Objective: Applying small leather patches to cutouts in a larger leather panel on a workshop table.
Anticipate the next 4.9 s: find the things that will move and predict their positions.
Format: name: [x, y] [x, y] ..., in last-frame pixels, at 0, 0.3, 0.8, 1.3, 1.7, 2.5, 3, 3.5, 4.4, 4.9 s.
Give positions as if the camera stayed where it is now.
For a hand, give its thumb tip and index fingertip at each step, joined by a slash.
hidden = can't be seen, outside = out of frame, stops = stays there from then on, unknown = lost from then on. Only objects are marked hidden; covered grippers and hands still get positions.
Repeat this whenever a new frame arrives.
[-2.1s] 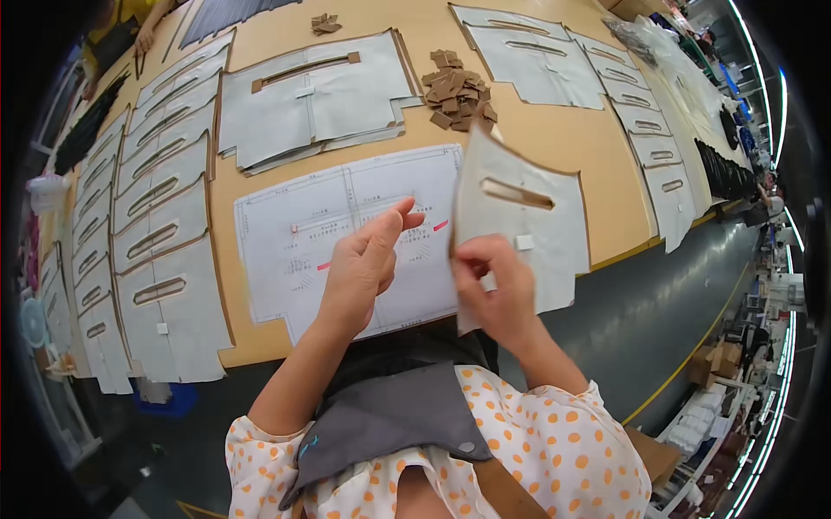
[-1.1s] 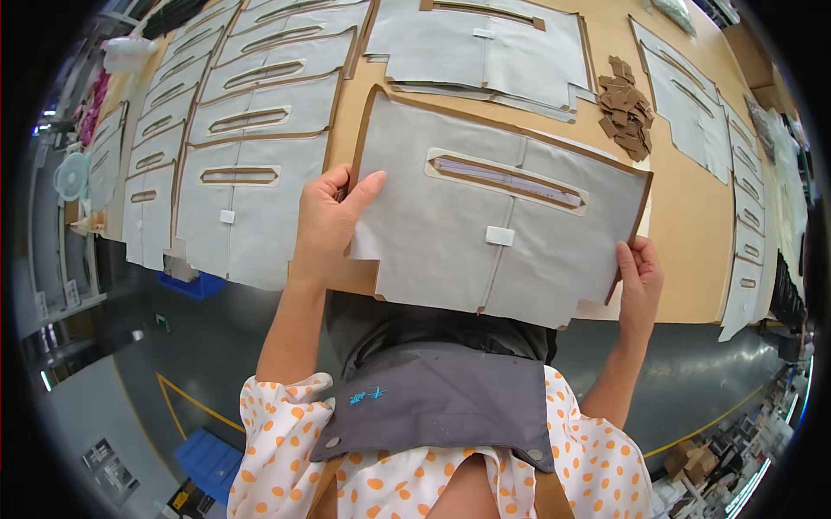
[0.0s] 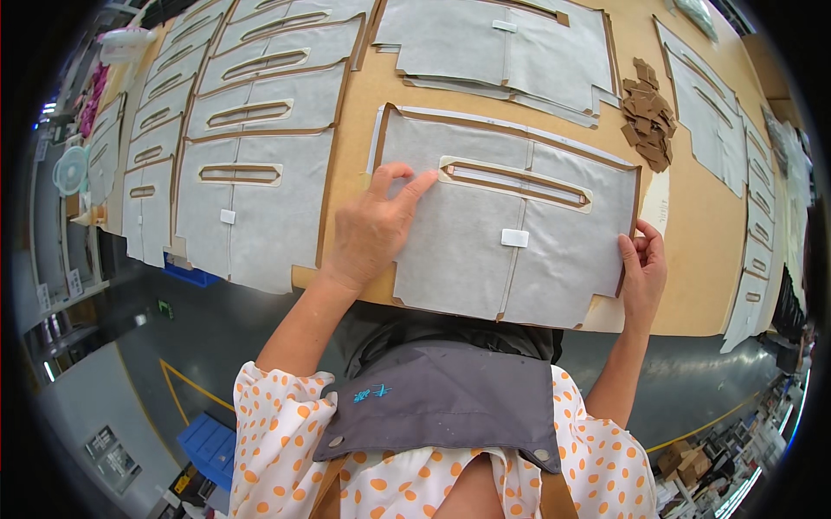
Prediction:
small bunch of brown leather patches: hidden hidden hidden hidden hidden hidden [440, 221] [497, 260] hidden hidden
left hand: [403, 199]/[432, 175] [401, 199]/[430, 177] [401, 196]/[428, 174] [396, 195]/[425, 174] [397, 193]/[426, 173] [400, 199]/[432, 176] [437, 161]/[481, 172] [509, 225]/[531, 204] [541, 241]/[567, 229] [542, 246]/[566, 231]
right hand: [623, 236]/[634, 222] [616, 237]/[632, 219] [615, 236]/[631, 221] [612, 236]/[628, 221] [601, 245]/[594, 217] [605, 241]/[597, 215] [583, 243]/[595, 223] [506, 277]/[520, 258] [608, 193]/[607, 200] [591, 190]/[596, 198]

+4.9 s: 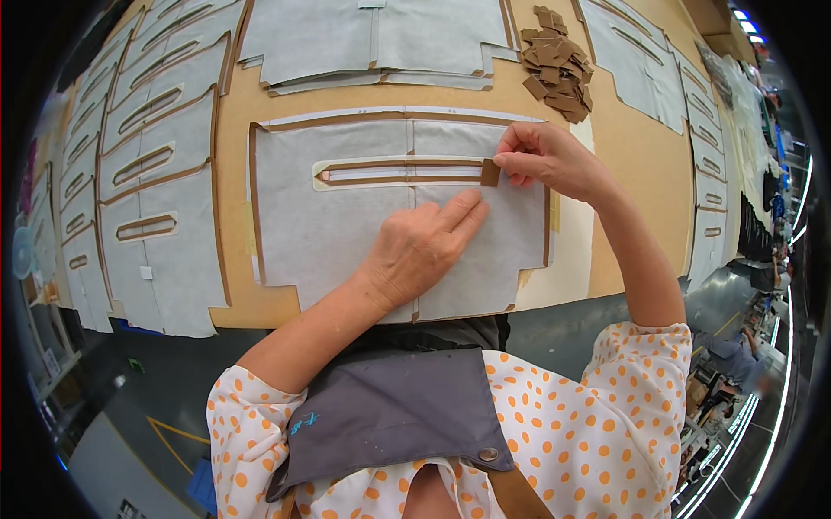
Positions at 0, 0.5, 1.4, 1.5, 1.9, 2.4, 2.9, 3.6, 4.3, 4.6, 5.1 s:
small bunch of brown leather patches: hidden hidden hidden hidden hidden hidden hidden [430, 103] [382, 239] [381, 239] [344, 248]
left hand: [452, 230]/[476, 208] [453, 230]/[478, 206] [454, 231]/[477, 208] [455, 231]/[478, 208] [454, 231]/[477, 206] [459, 209]/[478, 189] [484, 153]/[465, 119] [480, 121]/[452, 99] [381, 204]/[406, 168] [375, 204]/[405, 168] [342, 209]/[365, 185]
right hand: [498, 158]/[506, 164] [497, 157]/[506, 163] [497, 155]/[505, 161] [498, 155]/[506, 160] [495, 155]/[506, 160] [510, 176]/[516, 154] [483, 219]/[483, 177] [484, 209]/[485, 171] [387, 262]/[401, 230] [387, 262]/[404, 229] [409, 243]/[422, 229]

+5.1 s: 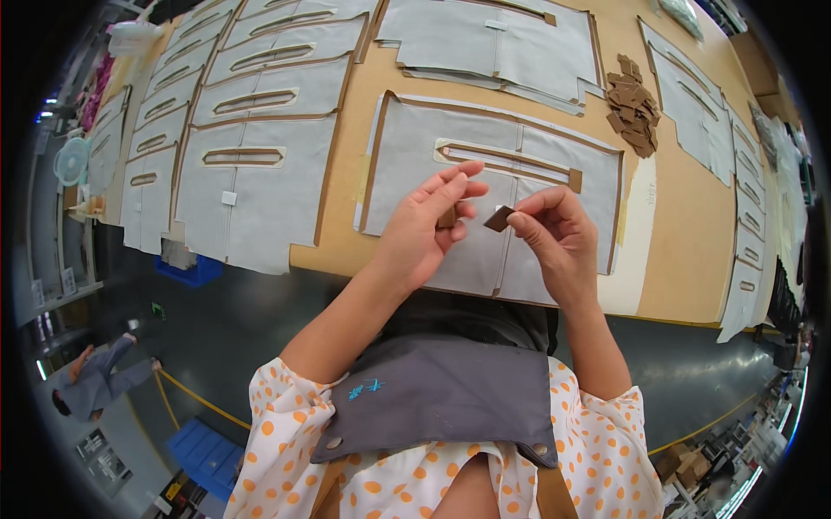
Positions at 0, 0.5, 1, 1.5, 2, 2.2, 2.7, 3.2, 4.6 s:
small brown leather patch: [499, 218] [433, 180] [435, 157] [436, 156] [434, 154] [435, 154] [434, 153] [434, 153] [440, 150]
small bunch of brown leather patches: [447, 217] [383, 187] [388, 154] hidden hidden hidden hidden hidden hidden
left hand: [456, 180]/[475, 169] [423, 182]/[420, 181] [426, 154]/[423, 154] [425, 154]/[422, 153] [423, 150]/[419, 153] [426, 150]/[420, 154] [424, 148]/[418, 152] [423, 148]/[417, 150] [433, 175]/[432, 136]
right hand: [511, 218]/[521, 211] [471, 212]/[471, 182] [469, 220]/[461, 189] [467, 221]/[459, 189] [467, 220]/[460, 190] [466, 219]/[460, 190] [466, 217]/[460, 187] [444, 221]/[448, 170] [559, 209]/[576, 167]

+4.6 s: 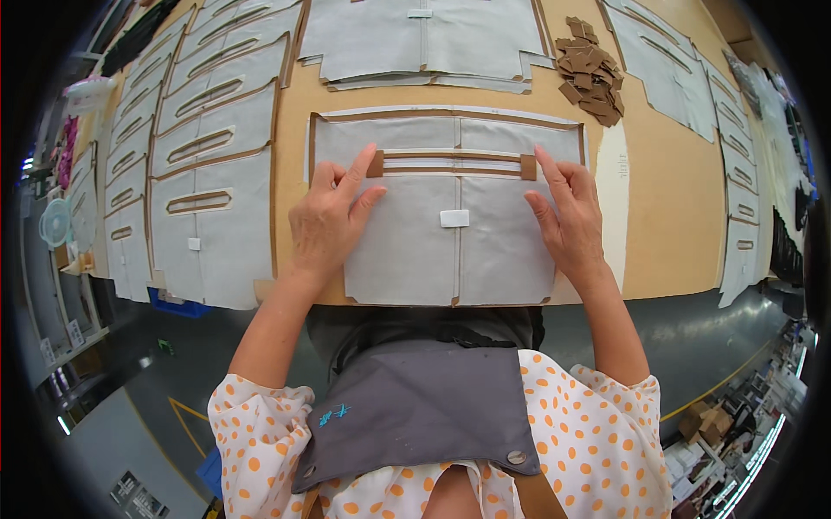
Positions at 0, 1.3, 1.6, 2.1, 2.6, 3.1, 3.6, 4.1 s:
grey leather panel with slot: [454, 202] [454, 202] [454, 202] [454, 202] [453, 198] [470, 189] [417, 4] [423, 14]
small brown leather patch: [528, 167] [528, 167] [528, 167] [528, 167] [528, 167] [575, 155] outside outside
small brown leather patch: [375, 163] [375, 163] [375, 163] [375, 163] [375, 163] [366, 144] outside outside
left hand: [380, 187]/[371, 148] [382, 191]/[383, 150] [379, 193]/[381, 152] [373, 202]/[378, 161] [368, 192]/[369, 151] [323, 158]/[321, 141] outside/[292, 3] [317, 75]/[315, 65]
right hand: [520, 200]/[532, 152] [523, 209]/[535, 166] [520, 207]/[533, 164] [519, 208]/[535, 163] [574, 136]/[585, 131] [614, 174]/[614, 157] outside [638, 59]/[639, 60]

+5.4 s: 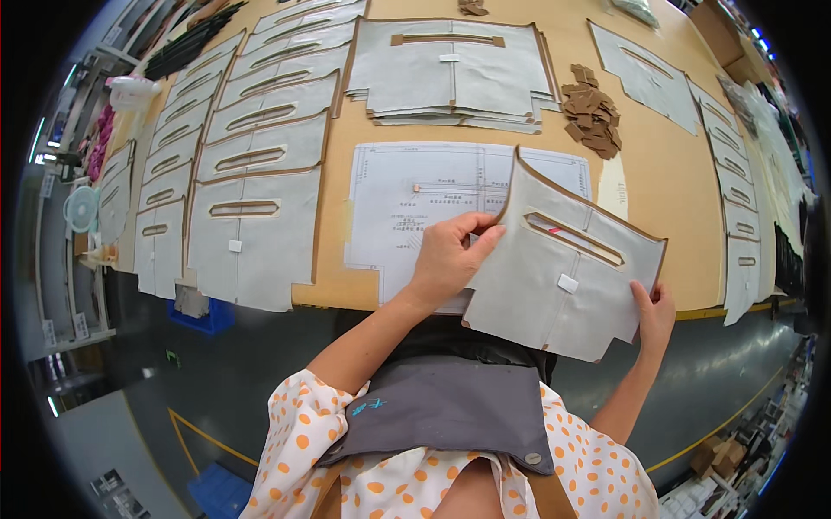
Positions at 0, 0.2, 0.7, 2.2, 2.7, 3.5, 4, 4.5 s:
grey leather panel with slot: [571, 266] [571, 248] [470, 225] [477, 225] [473, 226] [475, 223] stops
left hand: [498, 233]/[493, 223] [466, 224]/[466, 220] [357, 216]/[353, 215] [386, 223]/[401, 199] [378, 220]/[394, 197] [379, 219]/[395, 196] [382, 224]/[400, 198] [382, 217]/[387, 192]
right hand: [633, 289]/[647, 293] [662, 264]/[659, 273] [578, 215]/[583, 222] [581, 217]/[594, 198] [575, 217]/[589, 199] [550, 228]/[548, 206] [556, 227]/[552, 207] [557, 223]/[560, 207]

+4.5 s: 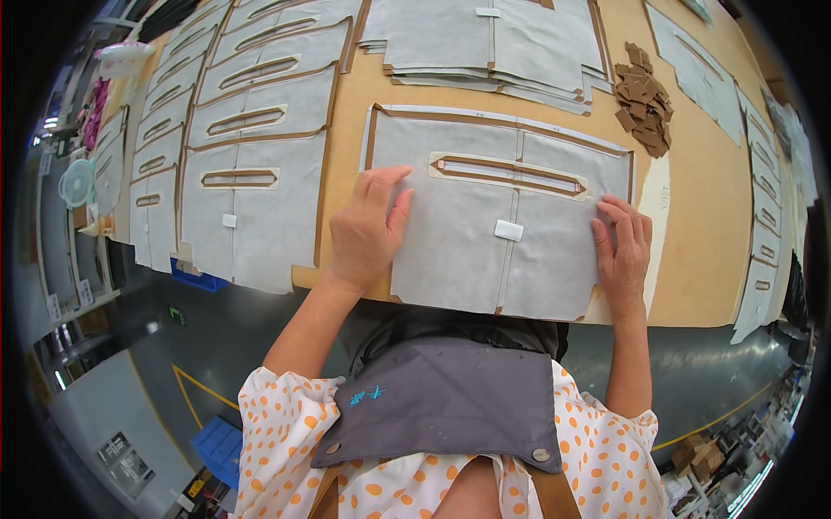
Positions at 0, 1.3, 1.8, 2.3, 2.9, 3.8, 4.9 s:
small brown leather patch: hidden hidden [613, 204] [588, 191] [580, 191] stops
left hand: [404, 193]/[412, 166] [506, 215]/[530, 215] [551, 236]/[559, 219] [545, 233]/[566, 217] [542, 237]/[567, 221] [543, 237]/[566, 221] [554, 214]/[568, 201]
right hand: [596, 221]/[602, 204] [511, 262]/[516, 244] [629, 197]/[622, 191] [602, 180]/[602, 189] [588, 177]/[592, 189] [587, 179]/[592, 187] [592, 190]/[597, 181]

